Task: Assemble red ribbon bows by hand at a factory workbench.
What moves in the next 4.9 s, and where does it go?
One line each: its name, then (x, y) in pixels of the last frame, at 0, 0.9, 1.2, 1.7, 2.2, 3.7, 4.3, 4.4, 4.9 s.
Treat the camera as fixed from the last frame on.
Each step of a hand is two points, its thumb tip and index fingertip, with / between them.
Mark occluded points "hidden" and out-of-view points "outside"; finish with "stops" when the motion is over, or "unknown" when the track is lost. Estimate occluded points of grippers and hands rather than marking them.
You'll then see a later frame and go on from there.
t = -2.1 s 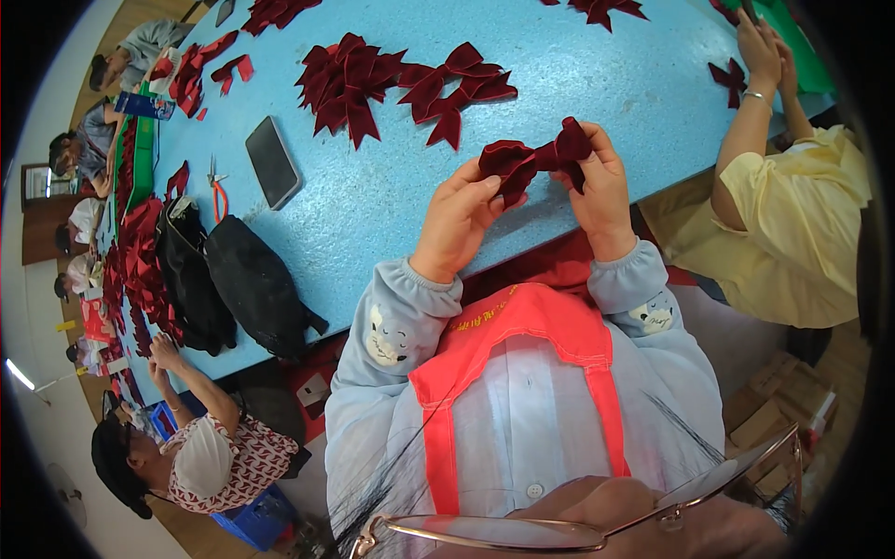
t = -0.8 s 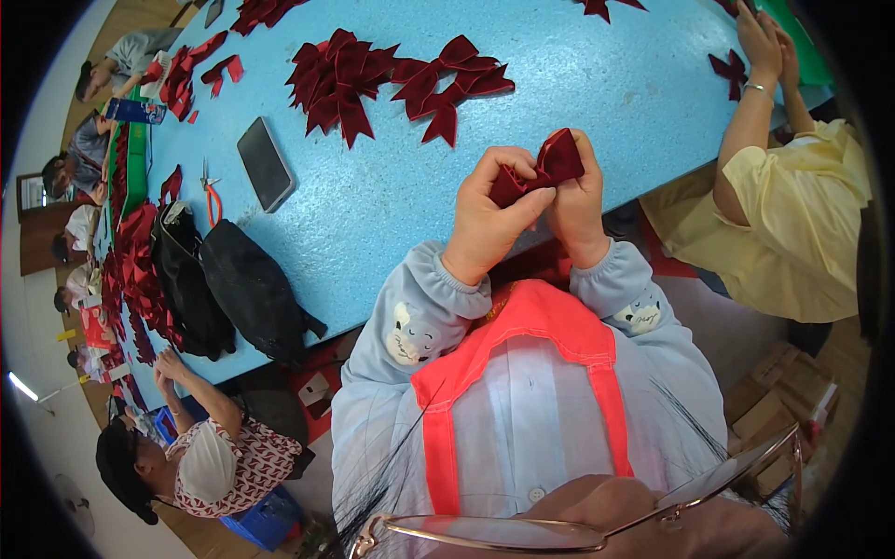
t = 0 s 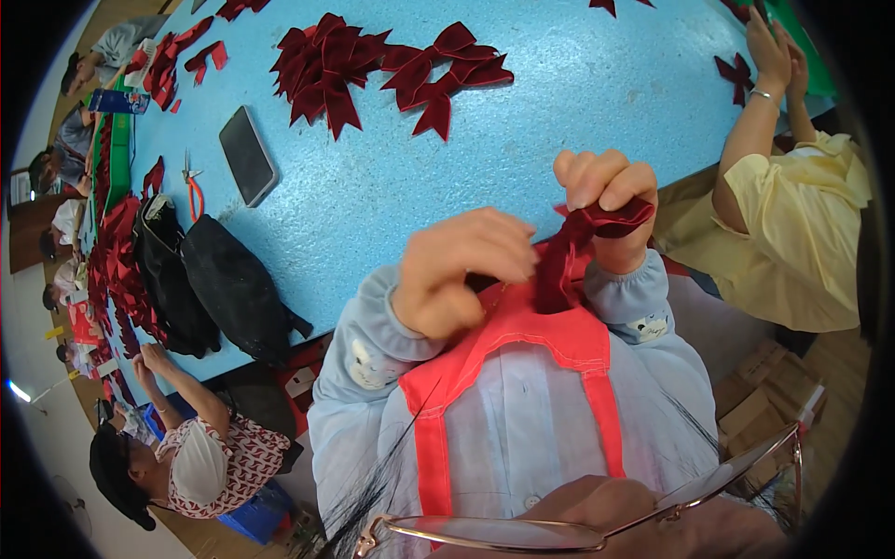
dark red velvet ribbon bow: (580, 231) (614, 240) (616, 237) (618, 222) (610, 228) (520, 172) (511, 180) (504, 178) (483, 174)
left hand: (528, 287)/(520, 252) (584, 248)/(596, 237) (575, 243)/(593, 236) (577, 248)/(595, 231) (579, 250)/(599, 236) (500, 179)/(502, 166) (473, 162)/(482, 158) (459, 166)/(462, 162) (471, 188)/(458, 178)
right hand: (612, 202)/(607, 208) (615, 237)/(626, 212) (621, 229)/(630, 206) (661, 198)/(652, 199) (640, 213)/(637, 206) (540, 164)/(528, 146) (538, 163)/(533, 142) (554, 154)/(549, 137) (512, 169)/(502, 155)

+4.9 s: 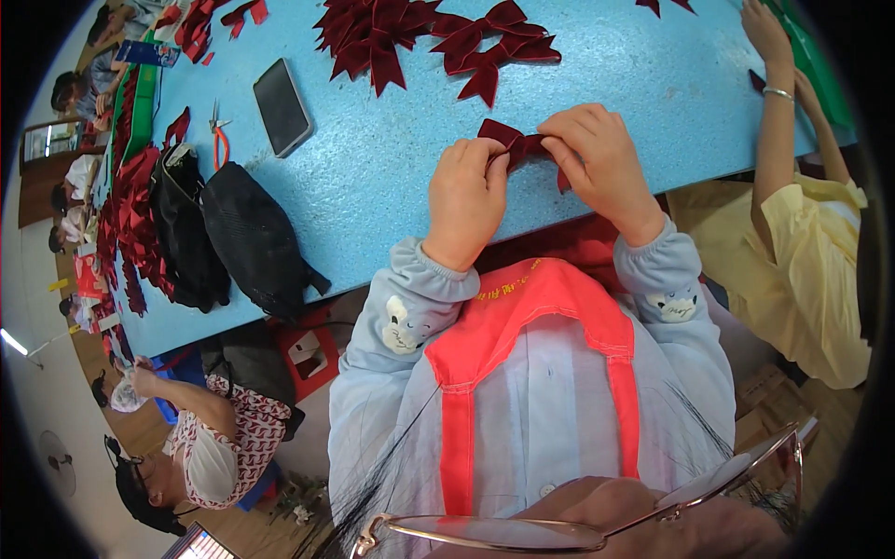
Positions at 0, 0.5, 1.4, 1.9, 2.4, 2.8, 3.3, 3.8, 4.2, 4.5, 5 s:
dark red velvet ribbon bow: (526, 145) (533, 141) (556, 154) (576, 156) (578, 156) (577, 152) (580, 149) (581, 152) (583, 148) (582, 150) (577, 156)
left hand: (513, 159)/(500, 147) (521, 136)/(515, 129) (510, 147)/(515, 133) (558, 168)/(572, 155) (556, 169)/(574, 157) (561, 161)/(570, 152) (560, 165)/(576, 153) (557, 164)/(575, 154) (560, 163)/(578, 151) (565, 163)/(580, 151) (558, 170)/(576, 160)
right hand: (555, 143)/(548, 128) (551, 117)/(545, 118) (589, 181)/(594, 172) (602, 184)/(595, 173) (598, 183)/(607, 165) (591, 177)/(589, 166) (601, 167)/(601, 153) (606, 176)/(606, 160) (606, 175)/(607, 162) (607, 171)/(607, 160) (606, 176)/(600, 168)

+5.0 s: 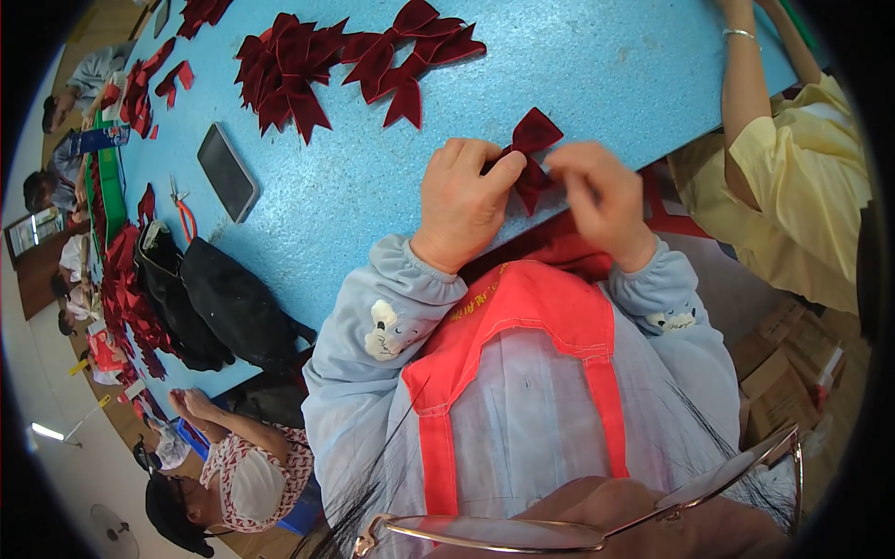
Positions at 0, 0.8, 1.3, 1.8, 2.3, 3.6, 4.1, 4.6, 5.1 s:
dark red velvet ribbon bow: (523, 154) (523, 146) (521, 140) (525, 143) (525, 149) (521, 134) (545, 159) (561, 173) (551, 185)
left hand: (507, 174)/(523, 160) (514, 170)/(516, 155) (510, 173)/(522, 154) (510, 180)/(525, 156) (507, 175)/(518, 154) (515, 155)/(507, 152) (534, 194)/(530, 175) (532, 202)/(525, 190) (534, 194)/(546, 213)
right hand: (558, 172)/(549, 165) (534, 154)/(539, 147) (539, 158)/(534, 151) (567, 157)/(569, 145) (544, 174)/(537, 162) (565, 165)/(561, 139) (571, 150)/(562, 142) (564, 161)/(548, 153) (561, 160)/(545, 157)

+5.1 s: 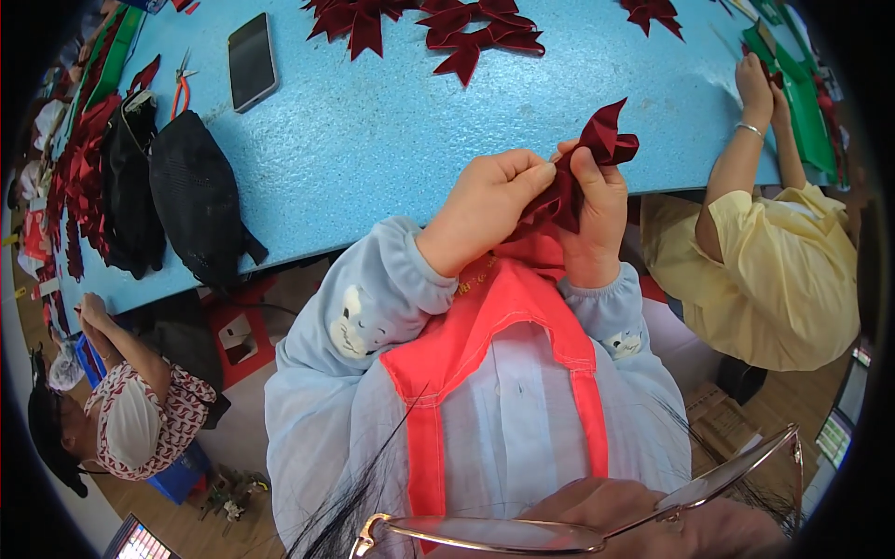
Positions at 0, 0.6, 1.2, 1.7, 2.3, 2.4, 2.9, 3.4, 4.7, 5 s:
dark red velvet ribbon bow: (576, 165) (539, 161) (532, 110) (528, 131) (529, 136) (529, 136) (526, 134) (528, 129) (517, 124) (515, 129)
left hand: (554, 173)/(556, 194) (531, 222)/(523, 237) (513, 141)/(526, 125) (507, 168)/(521, 153) (511, 186)/(530, 167) (499, 197)/(521, 183) (516, 166)/(530, 150) (516, 154)/(526, 137) (505, 142)/(499, 129) (484, 177)/(492, 176)
right hand: (586, 152)/(570, 148) (535, 125)/(525, 135) (556, 143)/(547, 125) (575, 159)/(566, 144) (590, 201)/(586, 185) (600, 194)/(593, 179) (551, 146)/(561, 114) (546, 135)/(547, 122) (515, 184)/(517, 118) (511, 185)/(507, 123)

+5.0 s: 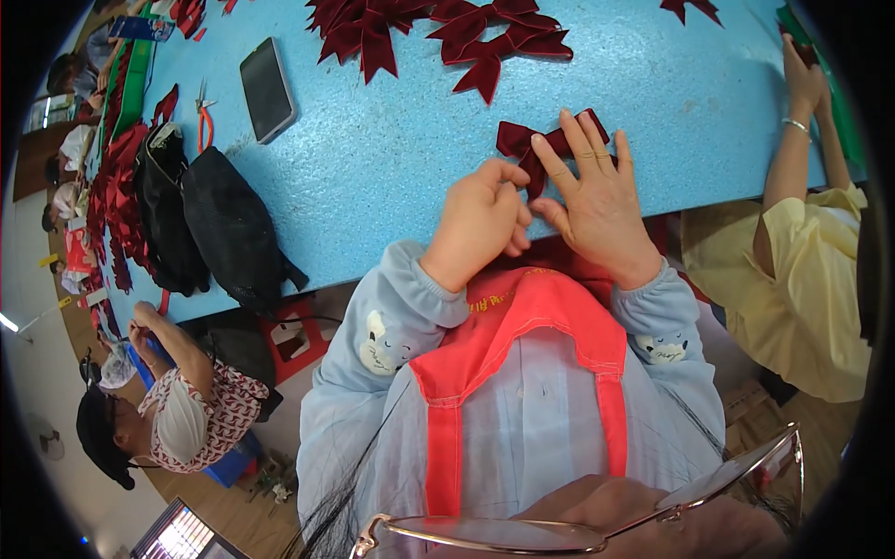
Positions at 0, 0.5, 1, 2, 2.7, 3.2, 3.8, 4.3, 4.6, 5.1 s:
dark red velvet ribbon bow: (547, 144) (549, 144) (546, 143) (549, 141) (545, 142) (542, 144) (549, 155) (551, 158) (552, 159) (571, 150)
left hand: (518, 196)/(526, 193) (498, 158)/(498, 120) (523, 147)/(531, 114) (524, 136)/(527, 116) (516, 156)/(519, 141) (492, 144)/(498, 130) (521, 166)/(527, 150) (530, 166)/(535, 144) (530, 170)/(537, 146) (552, 151)/(554, 116)

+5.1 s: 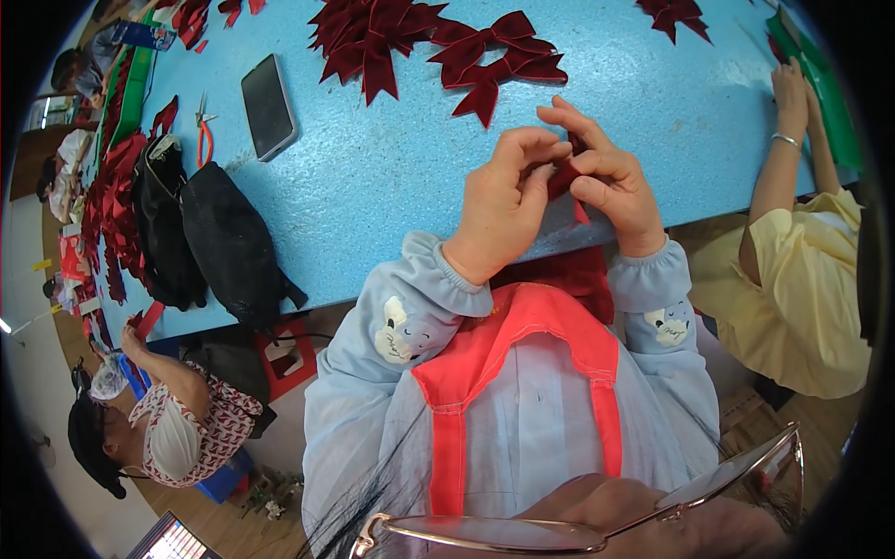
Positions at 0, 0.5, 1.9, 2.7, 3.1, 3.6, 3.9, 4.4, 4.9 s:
dark red velvet ribbon bow: (565, 172) (591, 152) (514, 164) (527, 166) (514, 171) (529, 168) (529, 168) (529, 168) (521, 171)
left hand: (547, 173)/(549, 139) (572, 158)/(568, 136) (486, 193)/(486, 170) (499, 209)/(496, 186) (496, 203)/(493, 197) (513, 208)/(497, 161) (551, 235)/(526, 147) (546, 242)/(537, 162) (547, 238)/(547, 181)
right hand: (571, 191)/(558, 173) (601, 165)/(573, 121) (543, 189)/(525, 171) (589, 185)/(580, 164) (540, 180)/(528, 161) (588, 174)/(591, 135) (538, 216)/(544, 146) (572, 178)/(562, 144) (548, 158)/(538, 150)

